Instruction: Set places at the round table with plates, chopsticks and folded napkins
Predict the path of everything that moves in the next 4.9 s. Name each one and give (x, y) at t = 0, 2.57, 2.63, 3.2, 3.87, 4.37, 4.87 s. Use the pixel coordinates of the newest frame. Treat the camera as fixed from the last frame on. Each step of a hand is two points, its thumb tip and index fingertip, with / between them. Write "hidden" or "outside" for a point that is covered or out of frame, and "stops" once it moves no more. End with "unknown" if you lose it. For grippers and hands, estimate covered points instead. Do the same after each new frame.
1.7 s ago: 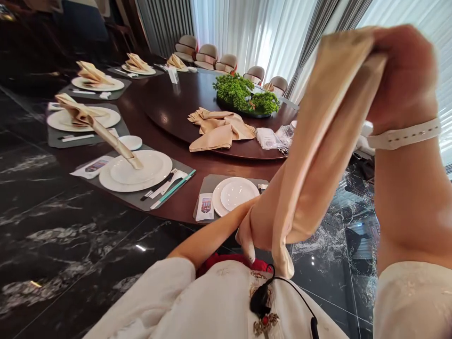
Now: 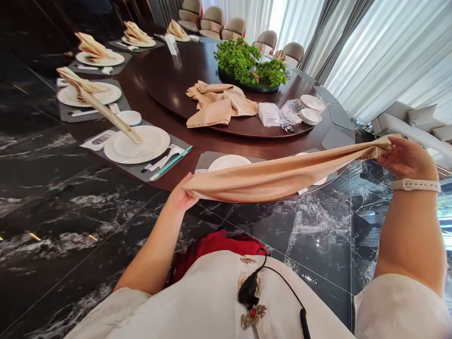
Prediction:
beige cloth napkin: (275, 177) (228, 123) (229, 119) (233, 115) (245, 122) (239, 121) (235, 120)
right hand: (387, 139)/(385, 147) (269, 137)/(276, 139) (270, 137)/(276, 138) (273, 130)/(280, 130) (268, 112)/(272, 114) (240, 102)/(244, 103) (250, 123)/(246, 120)

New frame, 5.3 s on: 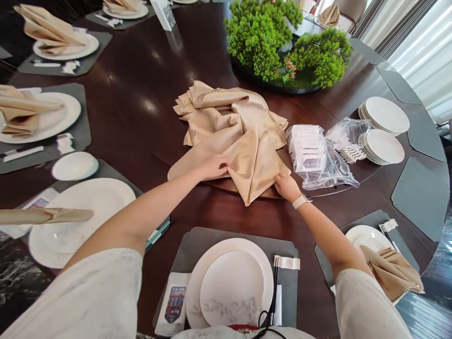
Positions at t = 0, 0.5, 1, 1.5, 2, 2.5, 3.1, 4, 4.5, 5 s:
beige cloth napkin: (253, 165) (256, 167) (259, 174) (257, 174) (256, 173) (258, 173) (258, 171) (248, 158) (255, 175) (256, 172)
left hand: (228, 167)/(229, 169) (231, 171)/(228, 174) (246, 173)/(244, 171) (258, 177)/(260, 164) (255, 166)/(249, 161) (254, 169)/(251, 171) (249, 180)/(247, 180) (251, 149)/(255, 152) (253, 160)/(258, 146) (269, 182)/(266, 184)
right hand: (276, 180)/(274, 181) (282, 175)/(281, 177) (278, 179)/(280, 179) (259, 179)/(259, 166) (266, 163)/(267, 163) (269, 175)/(269, 173) (251, 191)/(248, 179) (256, 170)/(250, 166) (267, 172)/(268, 171) (255, 206)/(254, 193)

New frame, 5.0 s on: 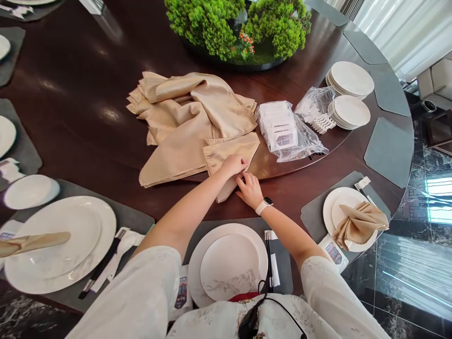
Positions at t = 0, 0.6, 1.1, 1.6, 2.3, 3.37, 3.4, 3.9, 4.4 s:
beige cloth napkin: (232, 158) (237, 152) (235, 152) (231, 151) (227, 164) (237, 168) (238, 168) (240, 164) (251, 171)
left hand: (247, 165)/(245, 168) (235, 154)/(233, 152) (238, 162)/(238, 161) (236, 161)/(237, 160) (237, 180)/(237, 177) (251, 179)/(243, 182) (252, 179)/(243, 183) (246, 178)/(244, 181) (233, 202)/(219, 181)
right hand: (238, 191)/(235, 179) (237, 168)/(243, 177) (251, 153)/(256, 153) (245, 136)/(250, 134) unknown

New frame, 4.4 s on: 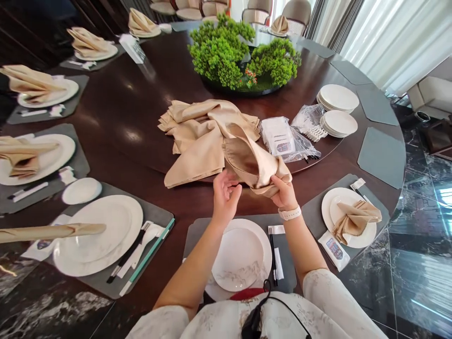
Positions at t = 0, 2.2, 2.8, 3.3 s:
beige cloth napkin: (254, 164) outside outside outside
right hand: (269, 175)/(271, 160) outside outside outside

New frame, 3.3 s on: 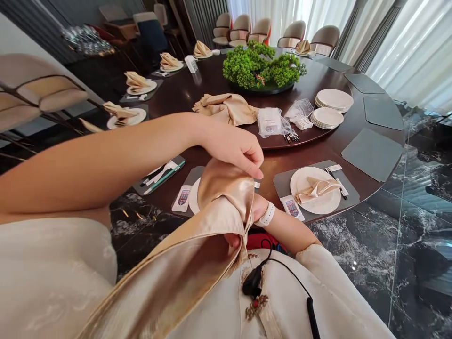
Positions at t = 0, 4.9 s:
beige cloth napkin: (205, 235) (221, 188)
left hand: (262, 178)/(244, 165) (204, 186)/(210, 185)

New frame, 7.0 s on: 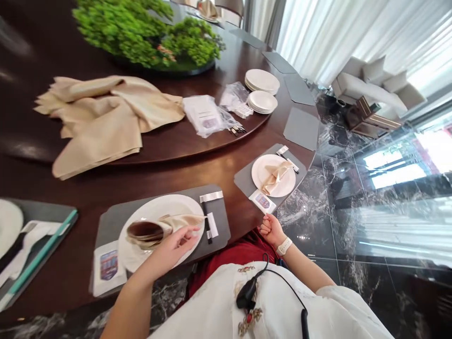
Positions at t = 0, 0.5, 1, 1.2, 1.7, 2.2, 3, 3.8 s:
large white plate: (263, 79) (263, 79) (263, 79) (263, 79) (263, 79) (264, 75) (267, 75) (307, 118)
small white plate: (263, 100) (263, 100) (263, 100) (263, 100) (263, 100) (263, 100) (260, 100) (295, 130)
left hand: (202, 238)/(201, 233) (303, 186)/(290, 186) (286, 149)/(278, 160) (288, 140)/(286, 147) (311, 129)/(310, 133) (312, 106)/(308, 114) (266, 107)/(263, 114) (298, 137)/(296, 143)
right hand: (265, 213)/(268, 220) (320, 201)/(320, 204) (311, 130)/(310, 134) (306, 120)/(305, 124) (288, 86)/(287, 87) (272, 77)/(273, 81) (274, 84)/(272, 85) (310, 113)/(306, 115)

